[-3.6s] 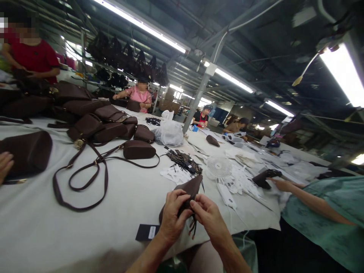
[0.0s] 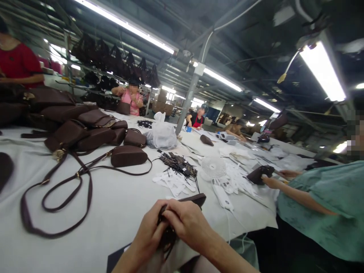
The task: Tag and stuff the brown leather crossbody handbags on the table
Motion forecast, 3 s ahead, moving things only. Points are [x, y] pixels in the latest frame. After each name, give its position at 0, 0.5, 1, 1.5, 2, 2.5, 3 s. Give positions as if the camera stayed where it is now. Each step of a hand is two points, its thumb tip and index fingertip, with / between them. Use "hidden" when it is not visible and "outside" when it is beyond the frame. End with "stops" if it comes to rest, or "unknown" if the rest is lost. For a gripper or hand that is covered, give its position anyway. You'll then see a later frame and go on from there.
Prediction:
brown leather crossbody handbag: [177, 220] [190, 184] [198, 162] [203, 147] stops
brown leather crossbody handbag: [129, 156] [129, 156] [129, 156] [124, 157] [131, 166] [129, 166] [128, 206]

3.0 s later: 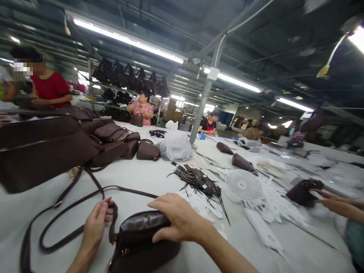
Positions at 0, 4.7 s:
brown leather crossbody handbag: [145, 243] outside
left hand: [109, 200]/[111, 198] outside/[102, 266]
right hand: [159, 228]/[155, 206] outside

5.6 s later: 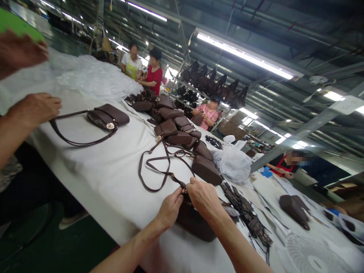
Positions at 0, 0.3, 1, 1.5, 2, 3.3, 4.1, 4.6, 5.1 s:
brown leather crossbody handbag: [196, 218] [196, 219] [200, 217] [199, 217] [201, 218] [213, 206] [208, 220] [209, 219] [204, 216]
black hang tag: hidden [196, 211] [199, 210] [200, 210] [200, 210] hidden hidden hidden [159, 213]
left hand: [184, 195]/[190, 190] [185, 191]/[185, 196] [178, 184]/[180, 188] [180, 182]/[181, 185] [185, 185]/[183, 184] [178, 183]/[177, 182] [174, 177]/[175, 176] [175, 188]/[177, 184] [181, 196]/[180, 204]
right hand: [190, 188]/[190, 193] [189, 189]/[189, 191] [184, 185]/[182, 192] [185, 183]/[184, 189] [188, 185]/[185, 190] [180, 202]/[180, 208] [183, 180]/[178, 179] [186, 186]/[183, 184] [212, 214]/[209, 194]

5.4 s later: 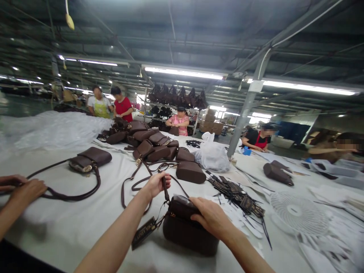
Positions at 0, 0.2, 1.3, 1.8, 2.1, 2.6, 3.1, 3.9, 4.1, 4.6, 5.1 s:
brown leather crossbody handbag: [191, 227] [193, 227] [184, 221] [182, 226] [182, 228] [182, 223] [183, 227] [184, 223] [187, 220] [189, 217] [193, 218]
black hang tag: [144, 234] [146, 233] [146, 223] [138, 233] [139, 229] [141, 228] [142, 228] [143, 227] [146, 226] [154, 221] [161, 222]
left hand: [168, 172]/[170, 176] [182, 157]/[183, 161] [170, 151]/[168, 154] [194, 172]/[187, 175] [190, 177]/[180, 174] [181, 153]/[181, 161] [182, 153]/[178, 158] [200, 189]/[200, 181] [197, 187]/[196, 185] [194, 183]/[187, 180] [195, 183]/[186, 181]
right hand: [194, 216]/[189, 207] [196, 198]/[195, 190] [223, 195]/[228, 206] [189, 170]/[191, 178] [200, 163]/[205, 170] [186, 177]/[185, 178] [204, 178]/[204, 183] [196, 175]/[193, 173] [200, 175]/[197, 173] [241, 237]/[243, 235] [257, 252]/[249, 252]

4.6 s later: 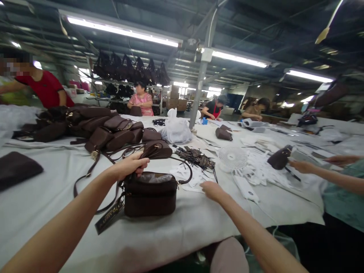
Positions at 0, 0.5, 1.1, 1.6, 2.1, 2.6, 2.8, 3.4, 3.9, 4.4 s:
black hang tag: [109, 216] [118, 213] [123, 214] [121, 215] [113, 215] [106, 221] [106, 218] [108, 215] [104, 218] [105, 222]
white paper strip: hidden hidden [196, 193] [193, 190] [213, 208] [214, 184] [206, 194] [193, 205] [190, 199] [196, 207]
right hand: [199, 189]/[200, 188] [209, 194]/[205, 196] [210, 192]/[204, 192] [204, 191]/[202, 194] [209, 185]/[206, 193] [213, 174]/[210, 180] [209, 183]/[209, 192] [193, 199]/[189, 201] [179, 209]/[188, 223] [191, 217]/[187, 199]

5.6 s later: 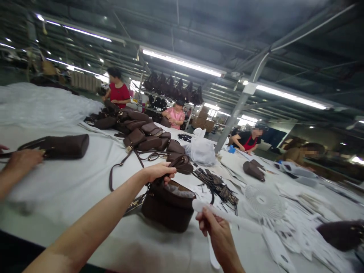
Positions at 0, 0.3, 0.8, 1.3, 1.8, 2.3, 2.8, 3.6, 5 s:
brown leather crossbody handbag: [168, 206] [161, 209] [162, 211] [165, 209] [166, 206] [167, 205] [167, 205] [170, 207] [171, 207]
black hang tag: [134, 206] hidden hidden hidden hidden hidden hidden [127, 201] [123, 202]
white paper strip: [225, 215] [195, 191] [184, 192] [182, 193] [185, 187] [183, 176] [181, 181] [182, 173] [182, 177]
left hand: [180, 173]/[173, 172] [177, 177]/[175, 176] [176, 179]/[176, 177] [174, 178]/[179, 176] [176, 177]/[185, 168] [180, 170]/[181, 174] [177, 167]/[180, 171] [179, 172]/[185, 168] [178, 175]/[179, 176]
right hand: [204, 207]/[197, 216] [184, 184]/[180, 185] [181, 181]/[177, 186] [179, 174]/[182, 171] [182, 167]/[181, 177] [184, 165]/[182, 172] [176, 172]/[178, 172] [183, 172]/[184, 174] [185, 168]/[182, 172]

